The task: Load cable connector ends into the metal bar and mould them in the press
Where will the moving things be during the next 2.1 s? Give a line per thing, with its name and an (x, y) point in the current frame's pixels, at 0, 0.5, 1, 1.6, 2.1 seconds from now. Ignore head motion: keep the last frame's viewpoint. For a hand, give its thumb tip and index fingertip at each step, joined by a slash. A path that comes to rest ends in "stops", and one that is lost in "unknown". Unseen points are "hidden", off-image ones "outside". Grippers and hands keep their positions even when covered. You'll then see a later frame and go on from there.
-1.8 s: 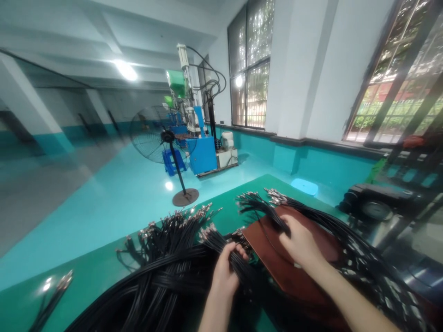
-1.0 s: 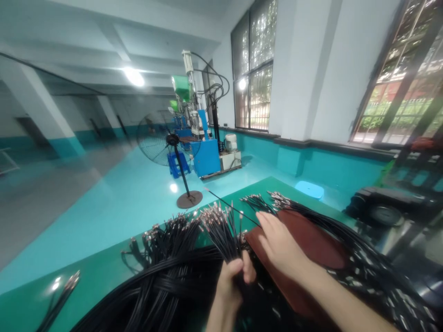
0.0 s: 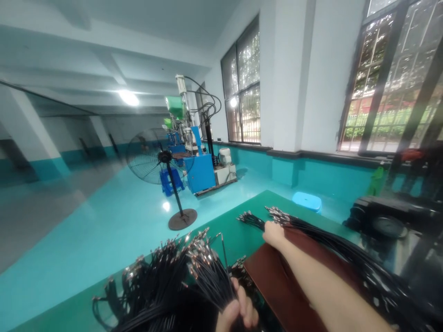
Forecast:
large bundle of black cables: (228, 300) (235, 317) outside outside outside
small bunch of black cables: (263, 225) (260, 276) hidden hidden hidden
single black cable: (269, 231) (267, 248) (267, 248) (266, 242) (266, 239)
left hand: (237, 300)/(237, 288) (239, 296)/(237, 280) (236, 329)/(238, 305) outside/(250, 309) (243, 323)/(241, 309)
right hand: (264, 229)/(267, 227) (285, 302)/(265, 272) outside (214, 270)/(216, 272) (265, 241)/(268, 243)

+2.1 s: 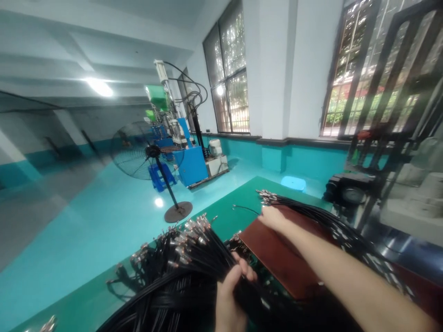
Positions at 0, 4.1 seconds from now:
large bundle of black cables: (234, 277) (243, 291)
left hand: (239, 265)/(237, 257) outside

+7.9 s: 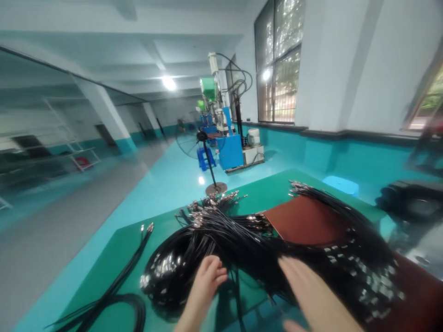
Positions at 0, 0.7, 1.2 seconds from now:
large bundle of black cables: (256, 251) (238, 236) (248, 208)
left hand: (222, 256)/(220, 260) (227, 259)/(221, 257) (223, 243)/(221, 239)
right hand: (275, 294)/(264, 251) (246, 244)/(237, 221) (248, 220)/(241, 203)

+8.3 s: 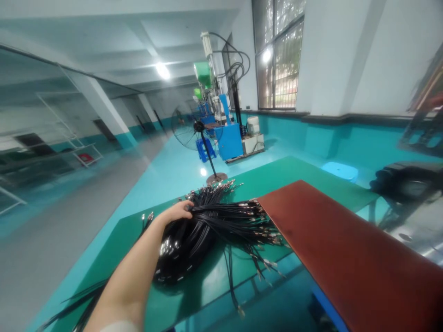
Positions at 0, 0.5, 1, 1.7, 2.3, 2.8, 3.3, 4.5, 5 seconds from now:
looped bunch of black cables with metal ends: (197, 212) (243, 219) (330, 233) (378, 233) (378, 233) (375, 233) (385, 257) outside (433, 308)

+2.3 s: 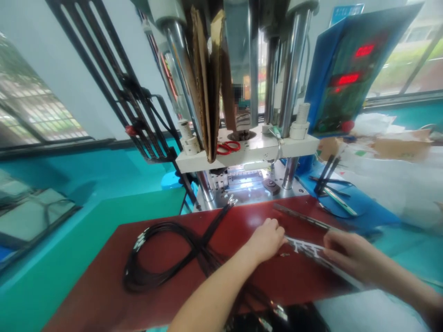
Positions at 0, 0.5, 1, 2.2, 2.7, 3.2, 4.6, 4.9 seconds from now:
looped bunch of black cables with metal ends: (170, 227) (168, 229) (175, 243) (210, 251) (194, 253) (185, 256) (190, 253) (191, 252)
slotted metal bar: (318, 258) (313, 253) (313, 253) (313, 253) (312, 254) (296, 228) (289, 224) (288, 227)
left hand: (287, 241)/(281, 236) (224, 313)/(247, 260) (261, 274)/(257, 274) (314, 230)/(312, 238) (296, 231)/(286, 229) (291, 247)/(290, 253) (295, 241)/(291, 243) (296, 241)/(290, 243)

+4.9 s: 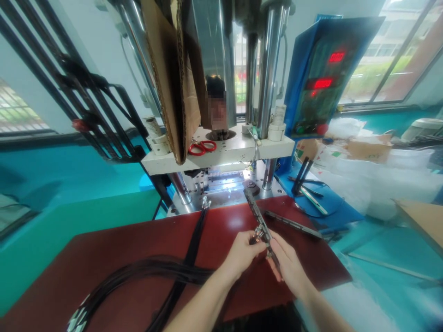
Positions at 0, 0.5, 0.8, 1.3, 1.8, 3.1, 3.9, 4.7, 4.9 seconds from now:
looped bunch of black cables with metal ends: (152, 266) (149, 268) (148, 267) (145, 267) (142, 267) (140, 265) (131, 267) (122, 270) (121, 270)
left hand: (268, 244)/(262, 246) (259, 232)/(257, 239) (265, 239)/(261, 242) (261, 237)/(257, 244) (257, 228)/(253, 234) (253, 225)/(251, 234) (245, 222)/(243, 227) (233, 210)/(232, 217) (240, 219)/(237, 224)

